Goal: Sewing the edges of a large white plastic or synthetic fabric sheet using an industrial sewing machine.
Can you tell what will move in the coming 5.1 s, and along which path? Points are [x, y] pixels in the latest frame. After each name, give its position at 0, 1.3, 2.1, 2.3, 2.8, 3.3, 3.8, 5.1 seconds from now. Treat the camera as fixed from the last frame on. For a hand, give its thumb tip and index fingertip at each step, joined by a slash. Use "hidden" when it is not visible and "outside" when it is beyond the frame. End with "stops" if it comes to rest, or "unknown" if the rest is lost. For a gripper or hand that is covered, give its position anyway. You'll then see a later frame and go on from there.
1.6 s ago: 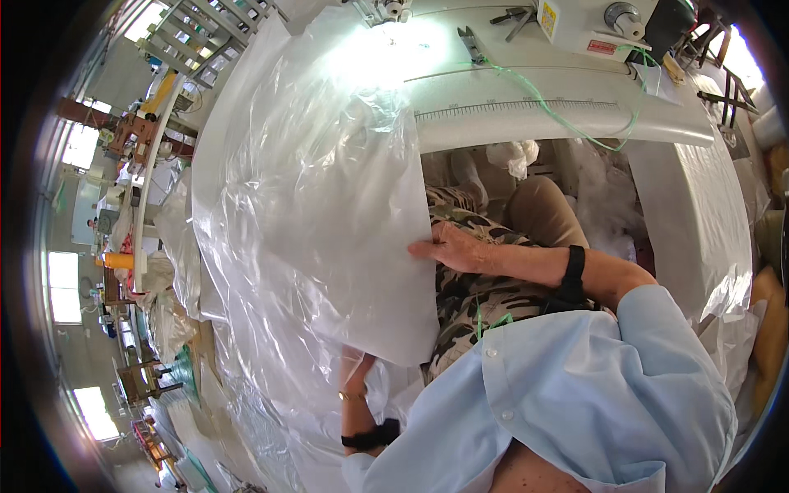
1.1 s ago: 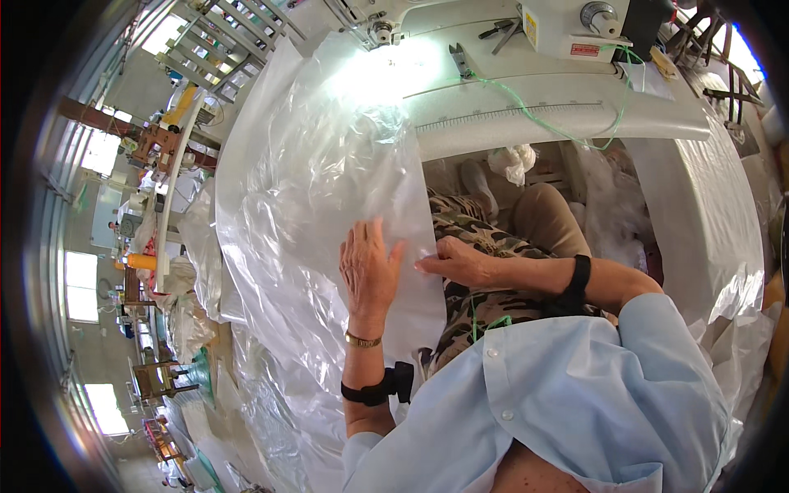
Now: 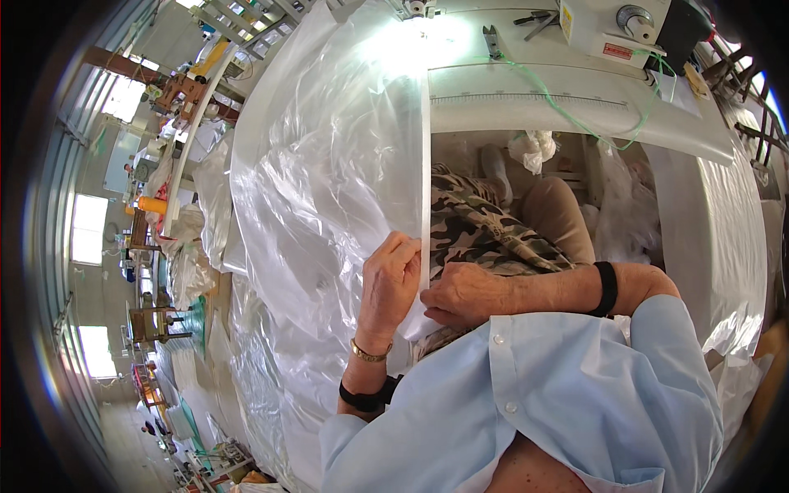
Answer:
large translucent white plastic sheet: [335, 191] [351, 160] [346, 133] [344, 126] [334, 130] [329, 122] [327, 101] [331, 104]
left hand: [415, 253]/[420, 244] [437, 254]/[443, 238] [415, 168]/[416, 161] [414, 128]/[411, 130] [420, 72]/[414, 66] [417, 224]/[426, 212] [251, 178]/[249, 171] [372, 150]/[365, 145]
right hand: [435, 314]/[445, 305] [418, 90]/[423, 76] [419, 100]/[420, 68] [421, 94]/[420, 71] [430, 82]/[415, 69] [413, 122]/[426, 115] [444, 169]/[437, 169] [448, 169]/[439, 163]

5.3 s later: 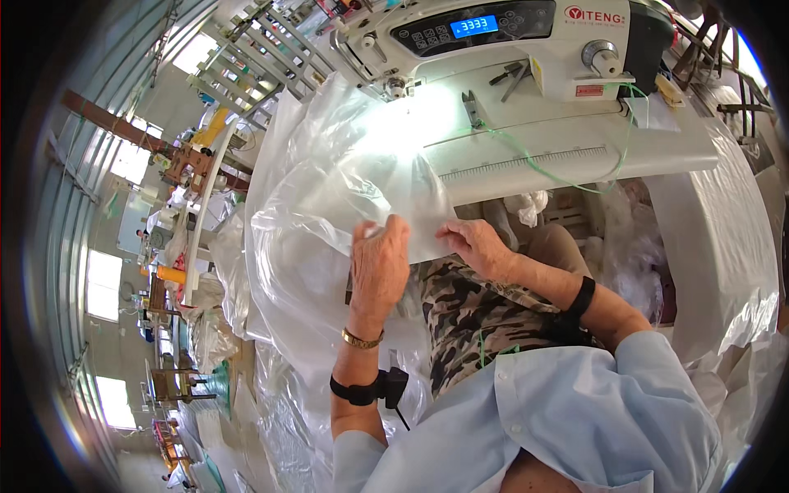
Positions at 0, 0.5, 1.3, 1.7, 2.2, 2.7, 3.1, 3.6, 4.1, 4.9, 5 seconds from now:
large translucent white plastic sheet: [335, 191] [353, 203] [347, 208] [347, 207] [345, 202] [345, 203] [350, 202] [346, 204] stops
left hand: [406, 234]/[400, 234] [395, 260]/[397, 243] [412, 263]/[414, 239] [412, 258]/[415, 235] [416, 245]/[413, 234] [438, 245]/[438, 238] [444, 247]/[447, 234] [448, 253]/[449, 243] [412, 253]/[408, 246] [360, 237]/[361, 234] [357, 240]/[360, 238]
right hand: [449, 239]/[441, 233] [453, 242]/[447, 233] [442, 268]/[444, 271] [437, 265]/[434, 276] [446, 248]/[444, 243] [471, 239]/[486, 231] [458, 236]/[456, 246] [453, 227]/[460, 250] [456, 220]/[464, 239] [454, 225]/[452, 241] [453, 224]/[453, 241]

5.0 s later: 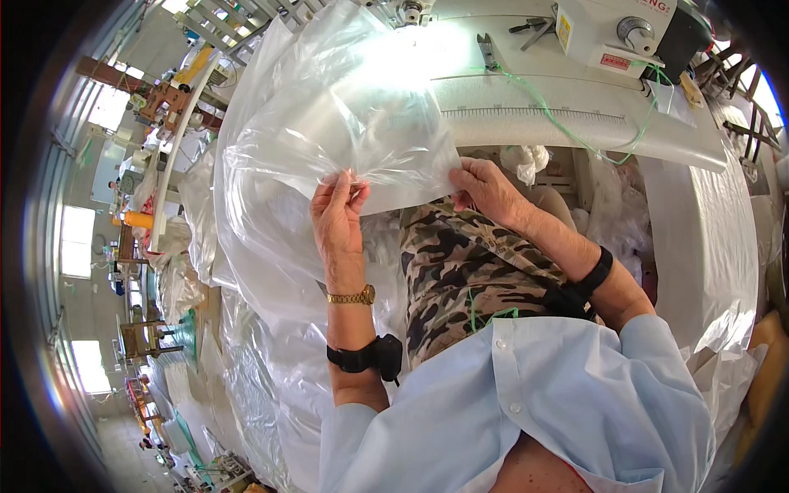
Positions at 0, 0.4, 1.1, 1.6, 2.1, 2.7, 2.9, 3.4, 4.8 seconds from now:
left hand: [340, 175]/[343, 172] [345, 186]/[350, 185] [347, 193]/[351, 193] [348, 193]/[349, 194] [339, 194]/[341, 196] [338, 203]/[334, 207] [419, 205]/[415, 194] [438, 191]/[438, 178] [442, 175]/[451, 166]
right hand: [450, 167]/[446, 187] [435, 183]/[445, 187] [444, 178]/[452, 140] [441, 179]/[456, 171] [447, 163]/[445, 169] [453, 167]/[454, 164] [450, 165]/[454, 155] [454, 170]/[450, 149] [464, 184]/[476, 188]

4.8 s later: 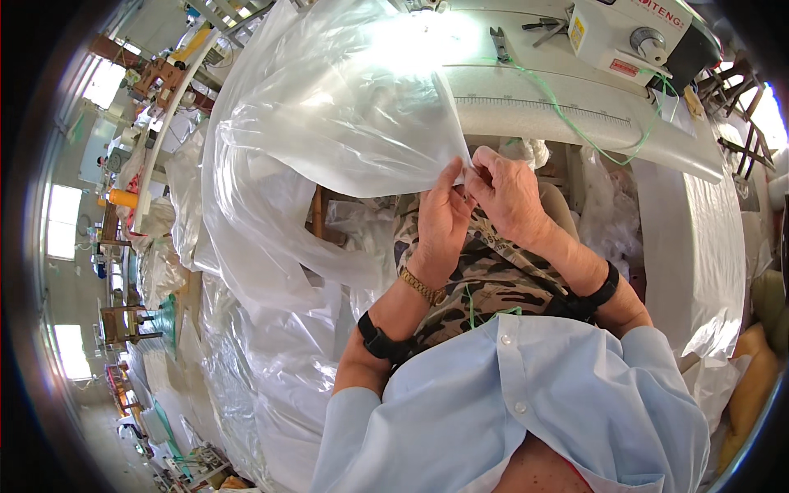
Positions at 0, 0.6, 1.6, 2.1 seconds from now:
large translucent white plastic sheet: [327, 121] [327, 128] [336, 108] [324, 89]
left hand: [445, 162]/[453, 154] [452, 162]/[447, 154] [443, 187]/[452, 175] [424, 174]/[430, 171]
right hand: [468, 172]/[479, 178] [469, 187]/[468, 176] [445, 160]/[449, 178] [428, 86]/[436, 71]

